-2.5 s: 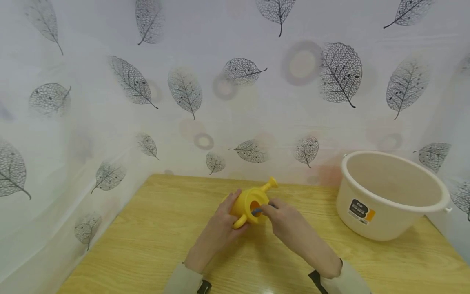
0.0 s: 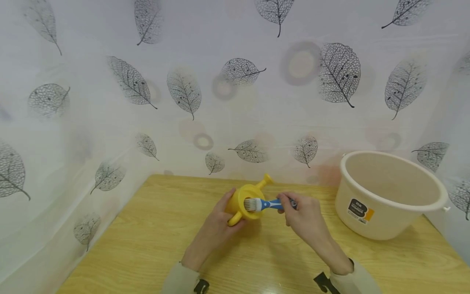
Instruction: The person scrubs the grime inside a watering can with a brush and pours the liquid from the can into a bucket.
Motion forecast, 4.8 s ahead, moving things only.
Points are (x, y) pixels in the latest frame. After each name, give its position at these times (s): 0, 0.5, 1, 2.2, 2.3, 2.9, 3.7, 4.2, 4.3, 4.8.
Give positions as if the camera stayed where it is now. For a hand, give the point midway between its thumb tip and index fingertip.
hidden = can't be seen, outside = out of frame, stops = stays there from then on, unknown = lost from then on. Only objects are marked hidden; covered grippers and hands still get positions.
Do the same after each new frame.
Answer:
blue and white brush: (262, 204) (264, 204) (267, 203) (269, 207) (270, 209) (271, 213) (279, 216) (286, 215) (288, 215) (294, 213)
right hand: (277, 199) (280, 198) (285, 196) (285, 205) (286, 210) (287, 219) (296, 220) (305, 220) (306, 219) (313, 218)

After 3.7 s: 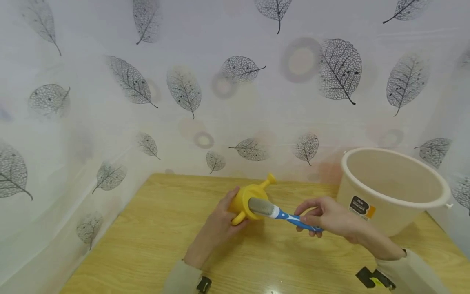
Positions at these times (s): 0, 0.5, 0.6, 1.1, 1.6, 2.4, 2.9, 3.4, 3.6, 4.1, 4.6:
yellow watering can: (248, 202) (246, 200) (246, 200) (244, 200) (245, 199) (245, 199) (242, 199) (239, 203) (238, 205) (237, 208) (238, 209)
blue and white brush: (280, 214) (287, 213) (289, 214) (295, 212) (309, 209) (308, 214) (306, 218) (303, 222) stops
left hand: (241, 226) (240, 225) (240, 224) (239, 224) (239, 224) (238, 225) (237, 224) (237, 218) (236, 208) (237, 220) (230, 222)
right hand: (297, 218) (305, 218) (307, 218) (314, 217) (324, 217) (321, 225) (319, 229) (315, 234) (314, 234) (312, 237) (307, 237)

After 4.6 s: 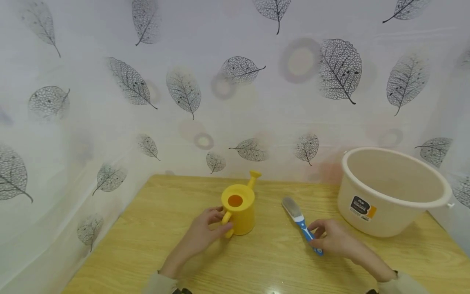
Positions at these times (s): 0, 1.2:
blue and white brush: (301, 223) (293, 216)
right hand: (308, 238) (299, 230)

